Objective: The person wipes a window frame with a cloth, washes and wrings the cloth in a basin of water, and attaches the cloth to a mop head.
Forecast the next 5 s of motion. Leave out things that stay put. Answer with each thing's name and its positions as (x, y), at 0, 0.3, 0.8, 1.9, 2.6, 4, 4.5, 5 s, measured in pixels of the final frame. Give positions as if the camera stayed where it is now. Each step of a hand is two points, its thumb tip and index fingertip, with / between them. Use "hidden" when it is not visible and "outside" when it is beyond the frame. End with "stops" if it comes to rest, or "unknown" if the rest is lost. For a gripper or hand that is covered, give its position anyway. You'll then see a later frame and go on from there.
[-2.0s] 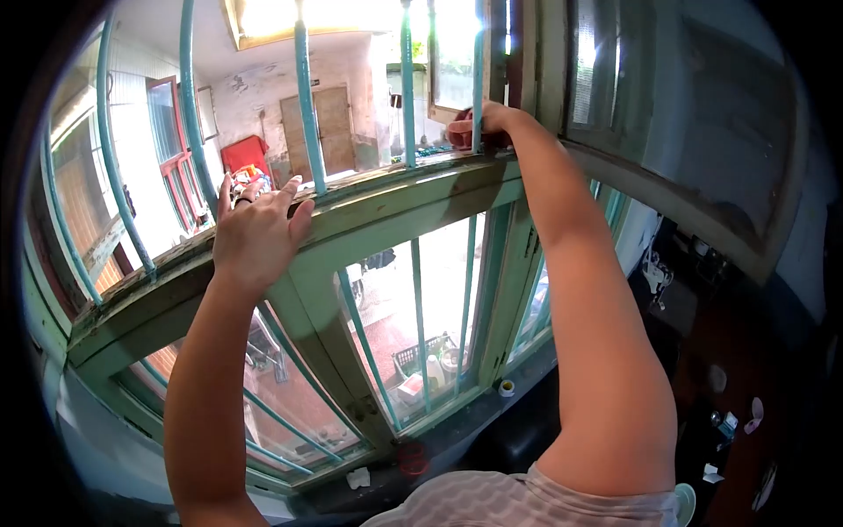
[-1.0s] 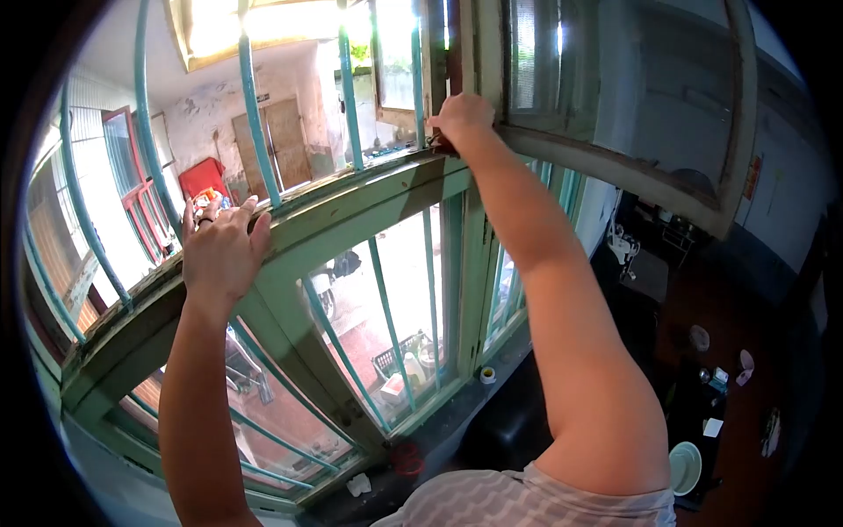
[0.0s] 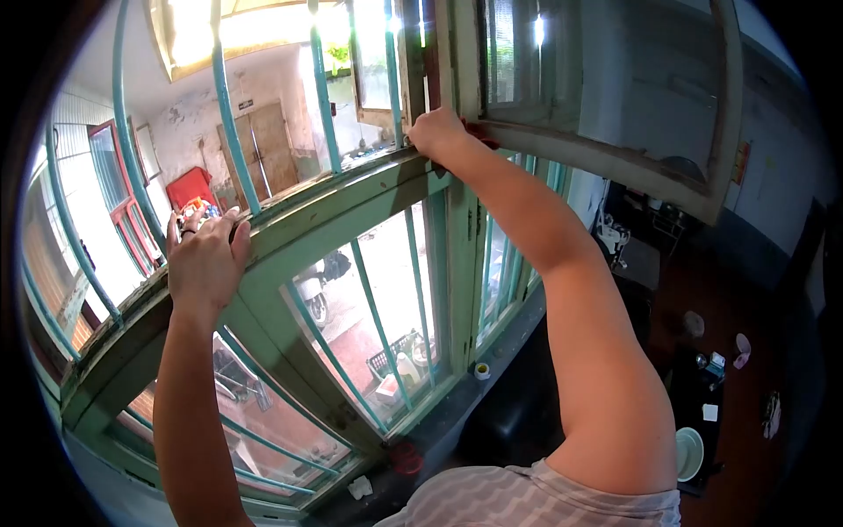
red cloth: (454, 136) (453, 127) (457, 132) (310, 214) outside (698, 172) (690, 116) (665, 175)
left hand: (242, 224)/(230, 213) (241, 225)/(230, 216) (241, 226)/(231, 214) (245, 227)/(220, 200) (265, 246)/(218, 209) (265, 250)/(222, 207) unknown
right hand: (421, 137)/(424, 139) (422, 138)/(425, 136) (422, 132)/(425, 132) (316, 174)/(326, 166) (466, 2)/outside (696, 196)/(699, 167) (694, 131)/(685, 106) (665, 185)/(664, 166)

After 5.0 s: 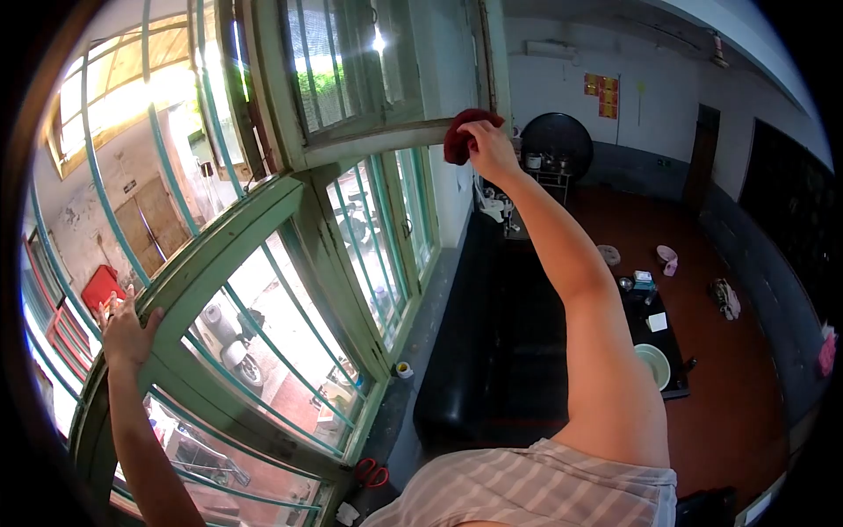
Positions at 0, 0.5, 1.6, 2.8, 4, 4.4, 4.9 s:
red cloth: (466, 134) (429, 102) (276, 27) (186, 248) outside outside outside
right hand: (470, 144)/(462, 128) (402, 116)/(403, 91) (286, 22)/outside (200, 234)/(180, 217) (207, 304)/(194, 277) (310, 383)/(296, 366) (413, 451)/(404, 442)

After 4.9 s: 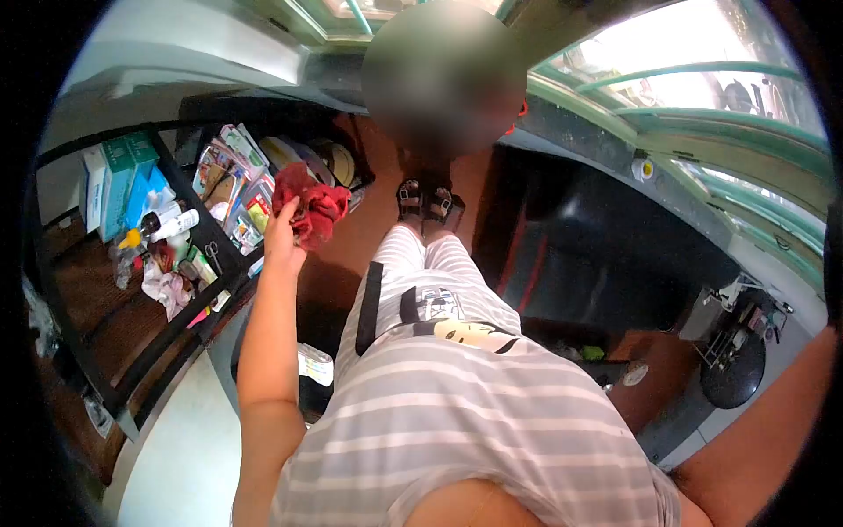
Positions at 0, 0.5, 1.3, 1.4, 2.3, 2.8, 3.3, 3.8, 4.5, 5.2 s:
red cloth: (311, 207) (326, 176) (342, 268) (368, 273) (509, 400) (533, 393) (530, 377) (535, 380) (533, 385) (530, 375)
left hand: (295, 198)/(295, 186) (314, 169)/(310, 158) (337, 265)/(343, 259) (362, 272)/(371, 267) (513, 403)/(516, 398) (539, 392)/(541, 388) (528, 374)/(536, 376) (538, 373)/(537, 369) (538, 380)/(533, 383) (535, 372)/(539, 363)
right hand: (562, 209)/(575, 192) (528, 187)/(535, 172) (520, 270)/(523, 263) (505, 312)/(506, 309) (504, 404)/(507, 399) (525, 400)/(527, 397) (523, 380)/(528, 383) (534, 392)/(536, 389) (532, 386)/(537, 386) (529, 384)/(526, 384)

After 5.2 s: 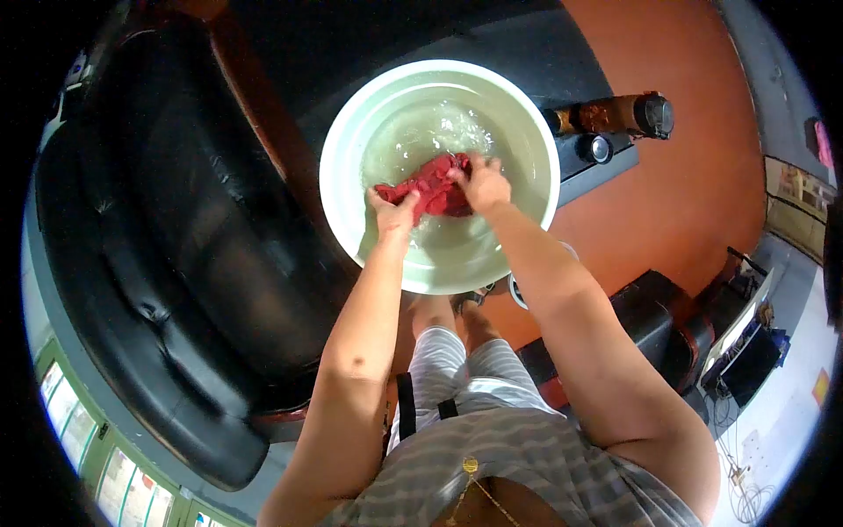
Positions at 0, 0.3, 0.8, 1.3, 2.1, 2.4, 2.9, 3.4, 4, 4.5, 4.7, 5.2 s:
red cloth: (429, 188) (431, 189) (444, 191) (443, 201) (445, 210) (440, 206) (448, 217) (434, 203) (435, 209) (450, 214) (436, 205) (452, 211)
left hand: (406, 190)/(385, 187) (398, 183)/(391, 188) (414, 187)/(434, 181) (437, 179)/(449, 181) (404, 182)/(410, 181) (412, 195)/(436, 185) (435, 189)/(448, 193) (394, 194)/(377, 203) (402, 190)/(435, 186) (426, 194)/(442, 198) (383, 200)/(397, 199) (407, 185)/(407, 182)
right hand: (456, 168)/(472, 158) (463, 184)/(464, 175) (473, 189)/(459, 177) (446, 167)/(444, 167) (455, 201)/(444, 193) (458, 212)/(445, 191) (446, 164)/(446, 170) (457, 190)/(467, 185) (446, 224)/(431, 197) (449, 165)/(456, 176) (463, 167)/(478, 173) (456, 217)/(443, 203)

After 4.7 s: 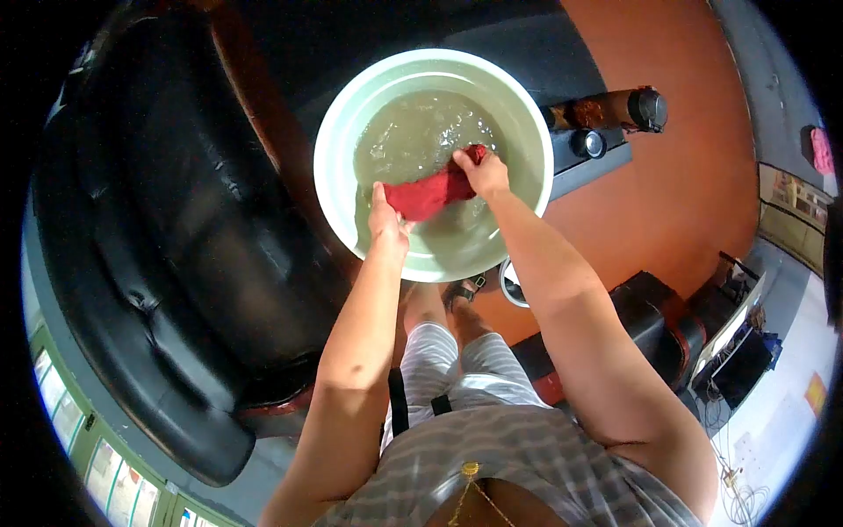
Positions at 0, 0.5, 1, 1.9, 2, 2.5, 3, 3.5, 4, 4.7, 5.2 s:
red cloth: (431, 192) (447, 196) (429, 179) (423, 174) (417, 168) (424, 174) (424, 176) (441, 177) (437, 173) (424, 185) (454, 200)
left hand: (378, 184)/(392, 185) (402, 172)/(402, 169) (420, 171)/(439, 170) (356, 163)/(366, 151) (358, 170)/(367, 154) (370, 169)/(360, 154) (394, 195)/(377, 158) (406, 165)/(424, 160) (435, 166)/(452, 167) (419, 186)/(390, 193) (433, 206)/(448, 190)
right hand: (458, 155)/(473, 163) (452, 197)/(438, 184) (429, 195)/(421, 175) (480, 199)/(467, 192) (480, 187)/(470, 173) (493, 204)/(486, 198) (469, 185)/(468, 163) (469, 185)/(454, 164) (442, 177)/(433, 166) (459, 193)/(469, 169) (474, 173)/(476, 154)

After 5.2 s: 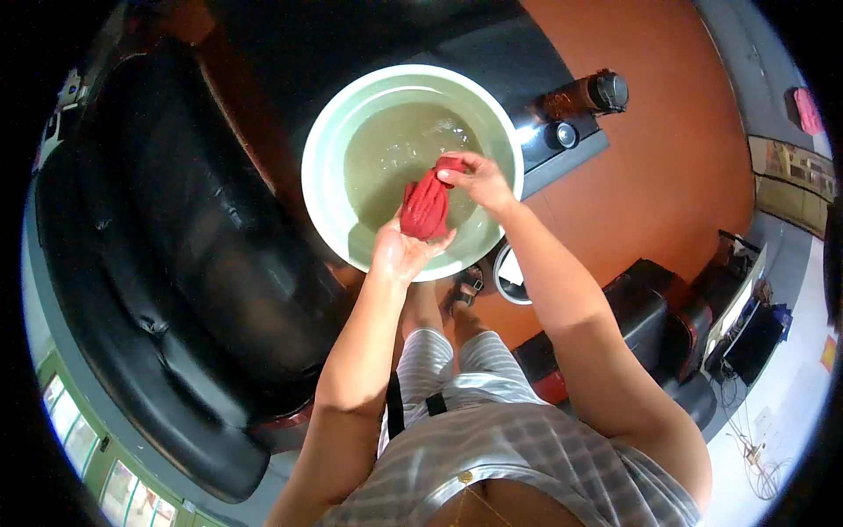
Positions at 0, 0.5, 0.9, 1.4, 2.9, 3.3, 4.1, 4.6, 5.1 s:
red cloth: (428, 202) (420, 191) (421, 204) (424, 199) (428, 198) (436, 197) (538, 345) outside outside
left hand: (409, 209)/(422, 193) (401, 192)/(417, 193) (398, 197)/(410, 196) (394, 171)/(406, 180) (423, 205)/(418, 190) (429, 214)/(422, 178) (536, 290)/(547, 297) outside outside
right hand: (443, 174)/(446, 158) (413, 191)/(413, 167) (431, 179)/(423, 192) (442, 176)/(432, 169) (444, 175)/(436, 171) (455, 166)/(445, 169) (567, 396)/(567, 377) outside outside

